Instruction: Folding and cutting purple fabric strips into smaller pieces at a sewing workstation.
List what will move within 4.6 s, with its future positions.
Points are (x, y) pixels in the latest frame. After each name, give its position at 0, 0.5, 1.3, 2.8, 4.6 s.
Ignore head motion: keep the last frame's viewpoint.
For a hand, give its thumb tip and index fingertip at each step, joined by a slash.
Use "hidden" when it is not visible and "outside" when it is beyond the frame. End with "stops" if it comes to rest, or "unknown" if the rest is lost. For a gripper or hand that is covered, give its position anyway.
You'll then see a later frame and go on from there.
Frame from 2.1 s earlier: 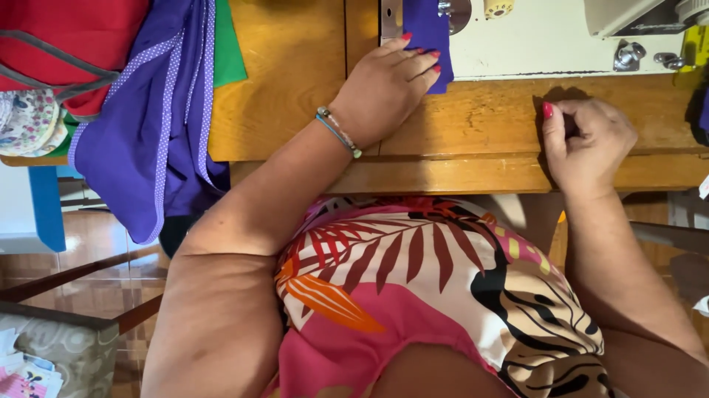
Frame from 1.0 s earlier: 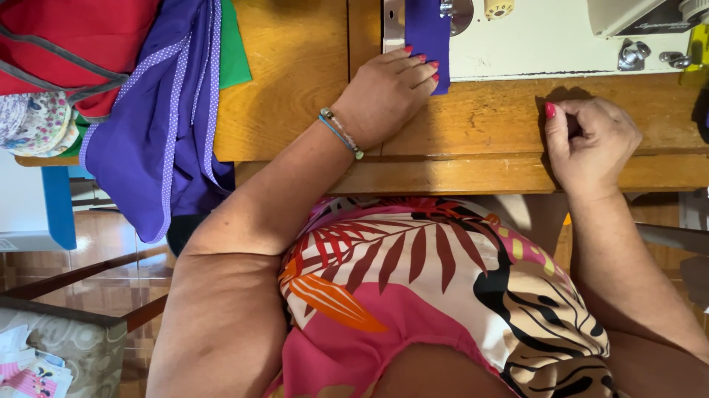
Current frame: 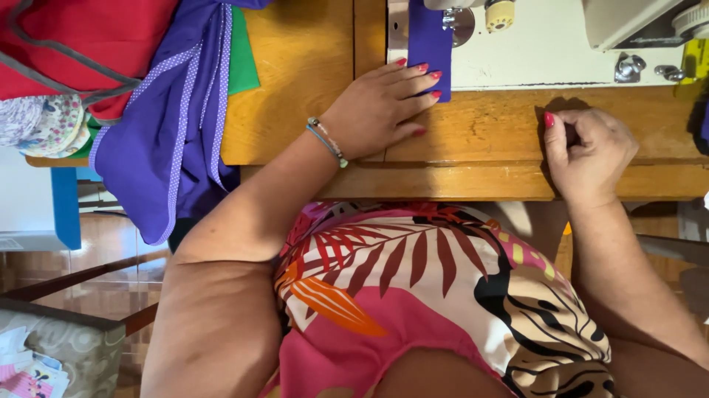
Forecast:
purple fabric strip: (430, 46) (429, 44) (427, 33) (429, 19) (412, 19)
left hand: (426, 128)/(436, 96) (422, 135)/(437, 88) (423, 123)/(438, 73) (423, 98)/(434, 28) (400, 61)/outside

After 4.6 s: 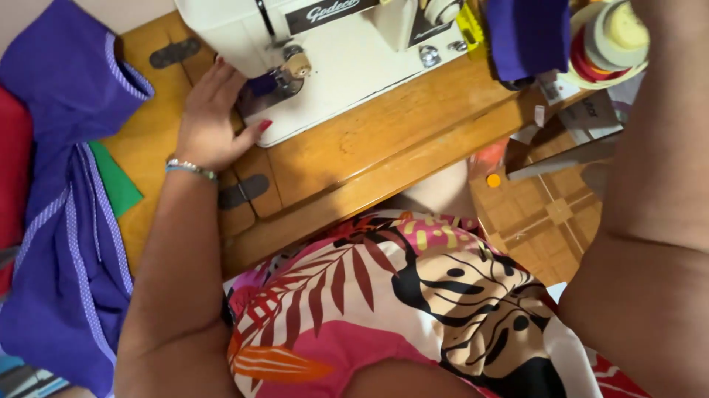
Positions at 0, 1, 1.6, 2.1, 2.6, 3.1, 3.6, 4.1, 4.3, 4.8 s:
purple fabric strip: (261, 84) (280, 72) stops
purple fabric rectangle: (528, 38) (574, 43) (388, 158) (358, 151) (339, 160) (339, 163) (331, 156) (331, 156) (333, 155) (359, 167)
left hand: (265, 120)/(248, 69) (249, 103)/(257, 98) (371, 164)/(359, 125) (318, 145)/(317, 126) (244, 187)/(265, 192) (278, 215)/(294, 205) (272, 201)/(261, 204) (263, 192)/(255, 204) (264, 191)/(254, 202) (256, 187)/(243, 203)

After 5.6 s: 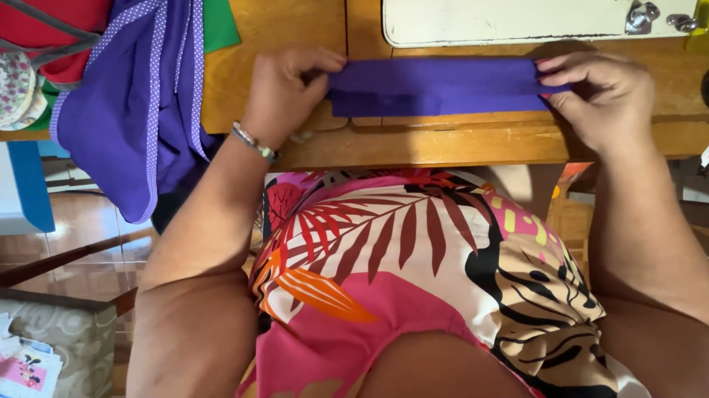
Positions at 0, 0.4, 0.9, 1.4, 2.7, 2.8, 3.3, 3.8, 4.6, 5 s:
purple fabric rectangle: (438, 87) (445, 88) (457, 85) (437, 127) (526, 110) (505, 108) (503, 105) (499, 100) (490, 102) (481, 98)
left hand: (326, 76)/(341, 69) (337, 94)/(345, 93) (383, 95)/(347, 100) (518, 103)/(525, 52) (591, 0)/outside outside outside outside outside outside
right hand: (538, 85)/(546, 82) (544, 95)/(544, 93) (534, 82)/(558, 76) (528, 93)/(547, 83) (550, 34)/outside (535, 37)/(532, 41) (504, 45)/(507, 50) (493, 53)/(505, 48) (491, 59)/(503, 62) (490, 59)/(497, 61)

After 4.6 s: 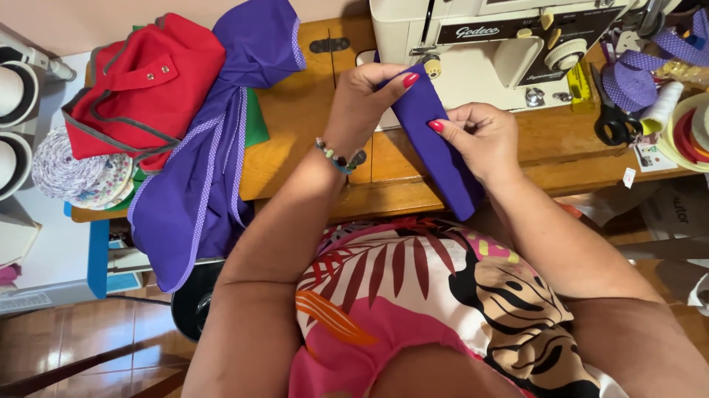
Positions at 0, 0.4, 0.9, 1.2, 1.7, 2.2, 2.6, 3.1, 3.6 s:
purple fabric rectangle: (438, 144) (432, 143) (413, 163) (416, 164) (416, 161) (413, 163) (407, 158) (406, 151) (405, 151)
left hand: (414, 79)/(420, 73) (412, 81)/(417, 74) (396, 101)/(394, 107) (398, 105)/(397, 104) (400, 103)/(388, 97) (399, 119)/(401, 111) (397, 121)/(403, 100) (394, 118)/(401, 99) (392, 116)/(401, 96)
right hand: (434, 122)/(443, 123) (434, 122)/(439, 123) (412, 144)/(424, 129) (412, 144)/(409, 122) (403, 142)/(404, 120) (407, 144)/(406, 119) (401, 139)/(404, 111) (399, 141)/(404, 107) (399, 141)/(402, 102)

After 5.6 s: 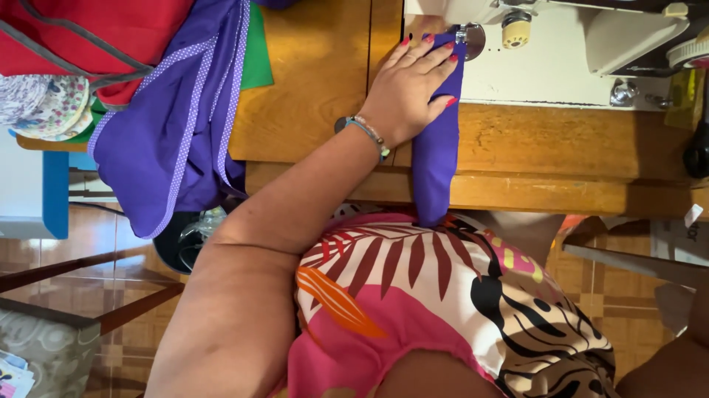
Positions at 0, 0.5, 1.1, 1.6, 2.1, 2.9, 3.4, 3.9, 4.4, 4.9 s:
purple fabric rectangle: (439, 130) (439, 127) (437, 126) (440, 130) (439, 124) (443, 120) (444, 114) (437, 106) (441, 93) (441, 76)
left hand: (452, 97)/(456, 58) (452, 96)/(456, 54) (453, 93)/(453, 51) (453, 96)/(456, 59) (452, 96)/(456, 59) (457, 103)/(461, 64) (459, 118)/(459, 64) (451, 112)/(456, 58) (455, 98)/(456, 44) (455, 82)/(451, 29)

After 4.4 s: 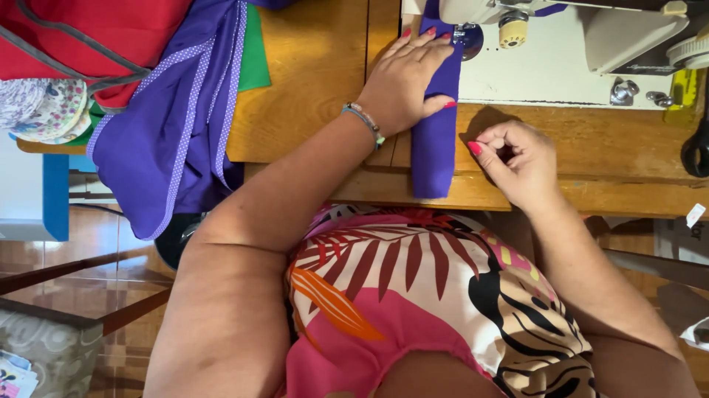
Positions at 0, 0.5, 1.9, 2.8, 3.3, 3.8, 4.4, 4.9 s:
purple fabric rectangle: (438, 97) (437, 80) hidden (441, 90) (440, 91) (441, 91) (440, 87) (441, 71)
left hand: (451, 103)/(452, 49) (452, 87)/(446, 33) unknown
right hand: (474, 145)/(481, 143) (471, 147)/(479, 145) (474, 147)/(480, 150) (470, 151)/(469, 146) (460, 161)/(463, 149) (451, 163)/(458, 154) (453, 167)/(461, 151) (448, 169)/(452, 139)

